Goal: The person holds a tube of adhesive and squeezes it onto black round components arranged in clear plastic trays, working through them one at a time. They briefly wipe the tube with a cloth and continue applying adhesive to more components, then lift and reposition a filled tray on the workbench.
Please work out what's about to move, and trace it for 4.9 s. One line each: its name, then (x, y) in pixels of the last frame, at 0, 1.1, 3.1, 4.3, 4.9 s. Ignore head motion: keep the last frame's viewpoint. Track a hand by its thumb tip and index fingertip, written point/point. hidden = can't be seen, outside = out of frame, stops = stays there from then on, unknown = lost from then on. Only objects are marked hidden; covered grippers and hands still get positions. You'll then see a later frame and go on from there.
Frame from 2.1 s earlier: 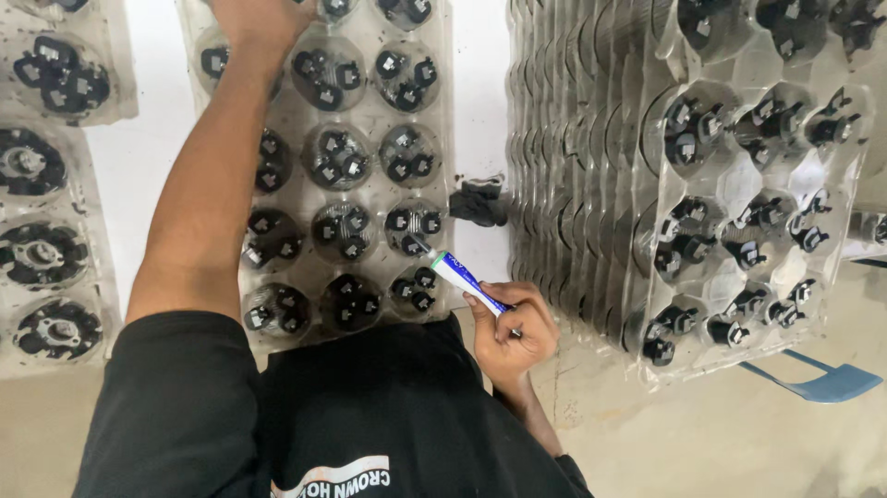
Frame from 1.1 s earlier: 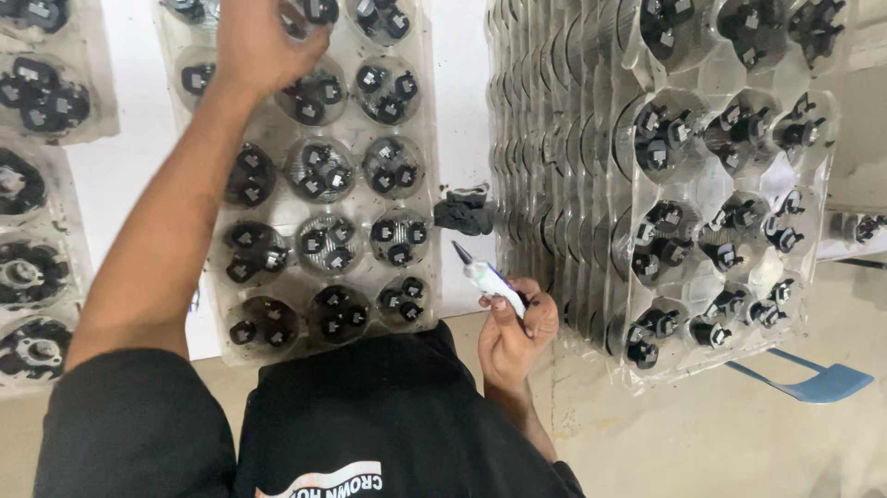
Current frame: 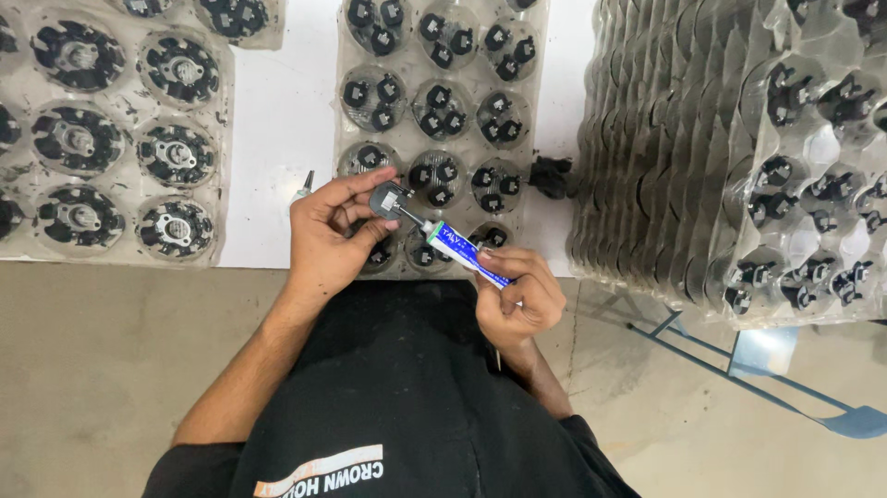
blue and white adhesive tube: (466, 253) (468, 264) (536, 247) (562, 251) (470, 260)
black round component: (388, 201) (393, 205) outside hidden hidden
left hand: (392, 222)/(390, 172) (401, 229)/(398, 181) (441, 4)/outside (426, 55)/(403, 56) (387, 223)/(375, 184)
right hand: (484, 259)/(513, 304) (487, 268)/(517, 315) (542, 259)/(571, 293) (570, 256)/(586, 264) (487, 264)/(528, 297)

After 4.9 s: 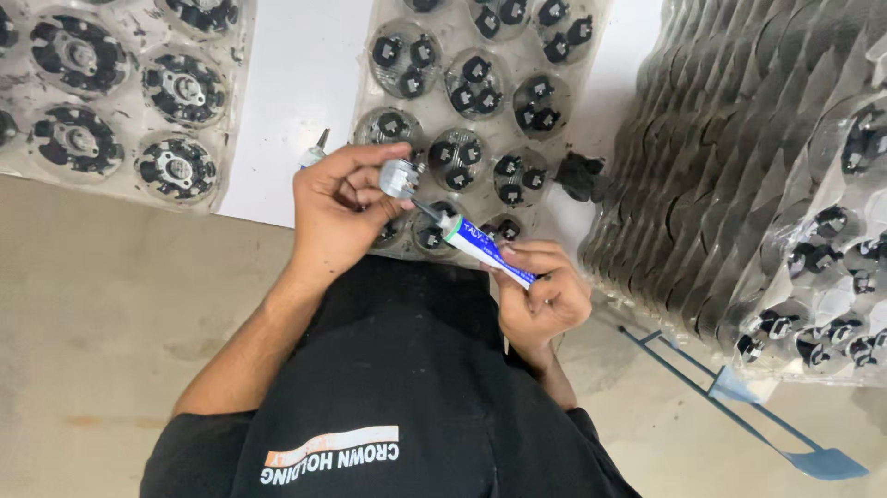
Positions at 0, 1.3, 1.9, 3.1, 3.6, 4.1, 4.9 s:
blue and white adhesive tube: (485, 249) (495, 262) (514, 265) (571, 300) (557, 300) (558, 293) (578, 297)
black round component: (399, 178) (420, 182) (443, 201) (504, 50) hidden hidden hidden
left hand: (404, 194)/(398, 150) (424, 207)/(424, 153) (439, 212)/(452, 176) (511, 63)/(498, 41) unknown
right hand: (502, 256)/(539, 299) (511, 263)/(536, 318) (517, 261)/(546, 317) (569, 309)/(582, 365) (560, 311)/(579, 356) (562, 304)/(585, 344) (582, 306)/(597, 349)

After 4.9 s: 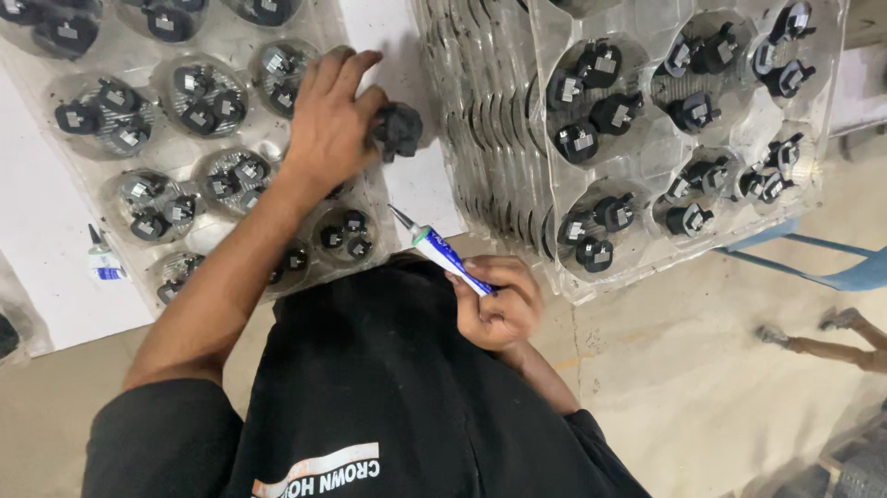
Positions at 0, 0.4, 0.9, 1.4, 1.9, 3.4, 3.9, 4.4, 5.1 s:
blue and white adhesive tube: (446, 259) (427, 215) (416, 220) (411, 227) (393, 221) (379, 252) (379, 244) (378, 258) (389, 250)
dark gray wiping cloth: (396, 129) (398, 166) (376, 171) (379, 188) (352, 187) (341, 210) (327, 207) (341, 209) (356, 203)
left hand: (370, 126)/(375, 108) (361, 188)/(353, 186) (353, 202)/(350, 179) (351, 199)/(347, 197) (319, 213)/(310, 199) (325, 211)/(321, 199) (320, 211)/(315, 201) (327, 207)/(324, 201) (343, 202)/(338, 200)
right hand: (456, 266)/(490, 303) (438, 229)/(472, 258) (418, 224)/(455, 224) (425, 230)/(437, 232) (430, 243)/(435, 218) (397, 277)/(389, 273) (397, 266)/(399, 266) (387, 280)/(382, 281) (391, 274)/(384, 275)

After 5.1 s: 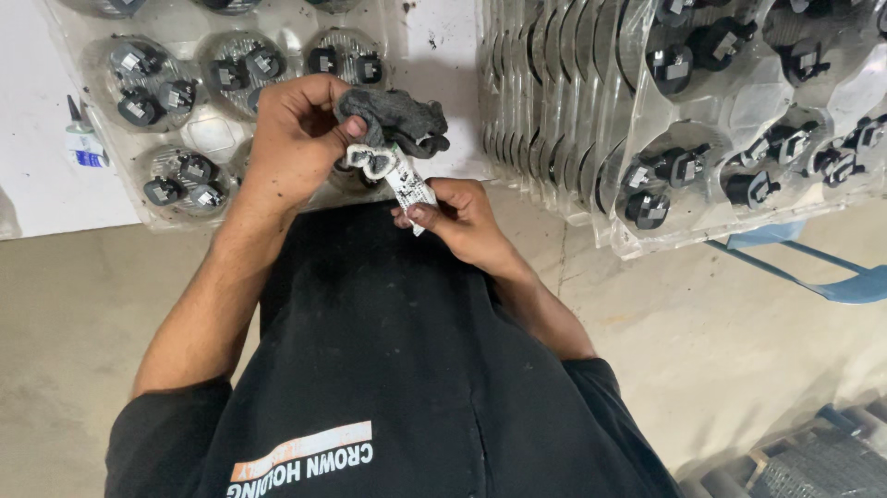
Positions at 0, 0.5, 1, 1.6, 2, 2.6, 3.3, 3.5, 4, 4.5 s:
blue and white adhesive tube: (407, 187) (406, 190) (404, 193) (413, 192) (412, 195) (431, 126) (442, 100) (446, 109) (457, 105) (451, 95)
dark gray wiping cloth: (392, 119) (397, 129) (396, 123) (406, 133) (405, 132) (390, 81) (373, 80) (380, 84) (392, 87) (382, 74)
left hand: (370, 122)/(365, 118) (373, 133)/(370, 123) (371, 127)/(365, 121) (382, 136)/(379, 128) (381, 137)/(378, 125) (367, 124)/(350, 109) (354, 122)/(345, 122) (360, 128)/(349, 125) (374, 144)/(362, 126) (363, 133)/(355, 111)
right hand: (407, 213)/(399, 212) (403, 212)/(397, 219) (413, 200)/(398, 207) (411, 221)/(412, 230) (420, 209)/(409, 225) (462, 139)/(453, 133) (467, 101)/(482, 83) (467, 103)/(491, 85) (479, 94)/(501, 82) (467, 93)/(479, 76)

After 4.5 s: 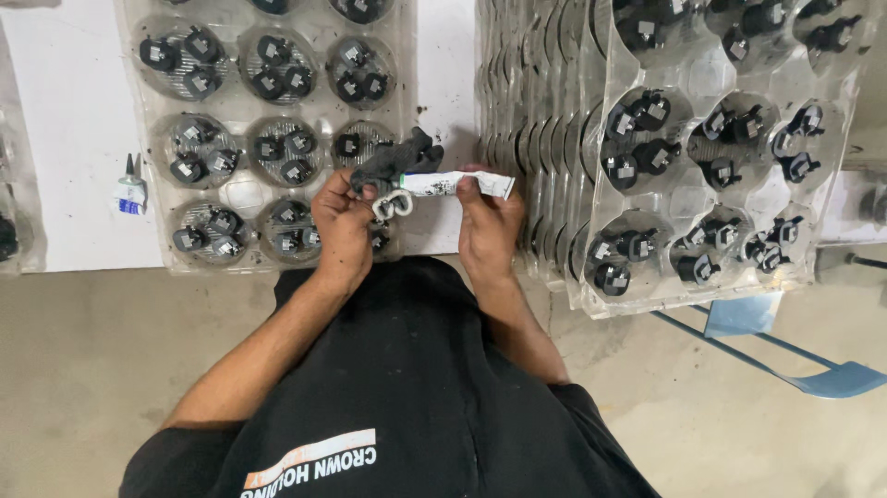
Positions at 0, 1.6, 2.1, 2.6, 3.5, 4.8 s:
blue and white adhesive tube: (452, 183) (476, 209) (464, 248) (465, 244) (387, 291) (345, 311)
dark gray wiping cloth: (395, 162) (439, 139) stops
left hand: (374, 207)/(370, 189) (393, 58)/(403, 32) outside outside (282, 215)/(267, 158) (279, 235)/(267, 180)
right hand: (465, 182)/(476, 170) (497, 208)/(491, 205) (481, 249)/(489, 237) (481, 250)/(492, 248) (398, 330)/(444, 333) (343, 340)/(386, 359)

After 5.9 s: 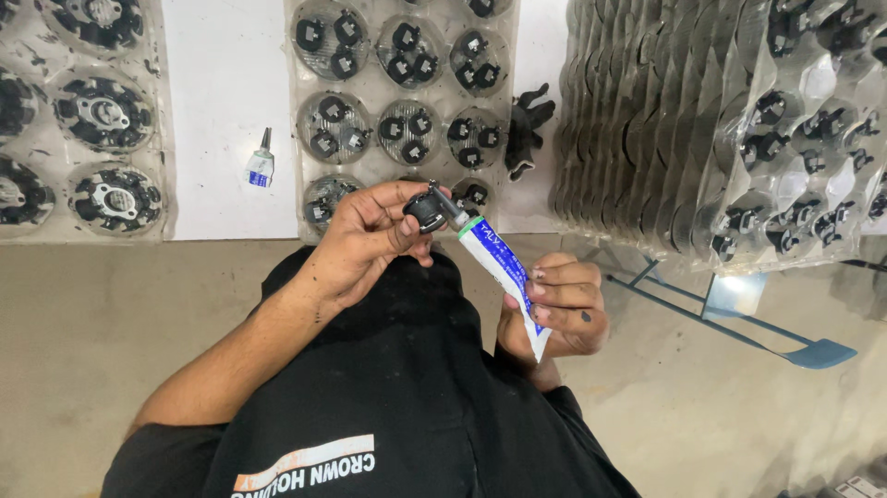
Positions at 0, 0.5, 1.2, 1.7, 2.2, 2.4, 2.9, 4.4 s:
blue and white adhesive tube: (503, 270) (498, 271) (531, 245) (528, 223) (527, 223) (527, 220) (525, 218) (526, 252)
black round component: (427, 210) (422, 209) (402, 48) outside outside hidden hidden hidden
black round component: hidden hidden hidden outside outside outside outside (459, 171)
left hand: (413, 220)/(439, 194) (405, 213)/(437, 197) (403, 73)/(394, 30) outside outside outside outside (452, 194)/(457, 147)
right hand: (504, 292)/(542, 309) (500, 286)/(538, 308) (539, 259)/(567, 278) (532, 232)/(557, 243) (529, 233)/(555, 238) (530, 229)/(556, 234) (538, 226)/(559, 228) (529, 273)/(569, 296)

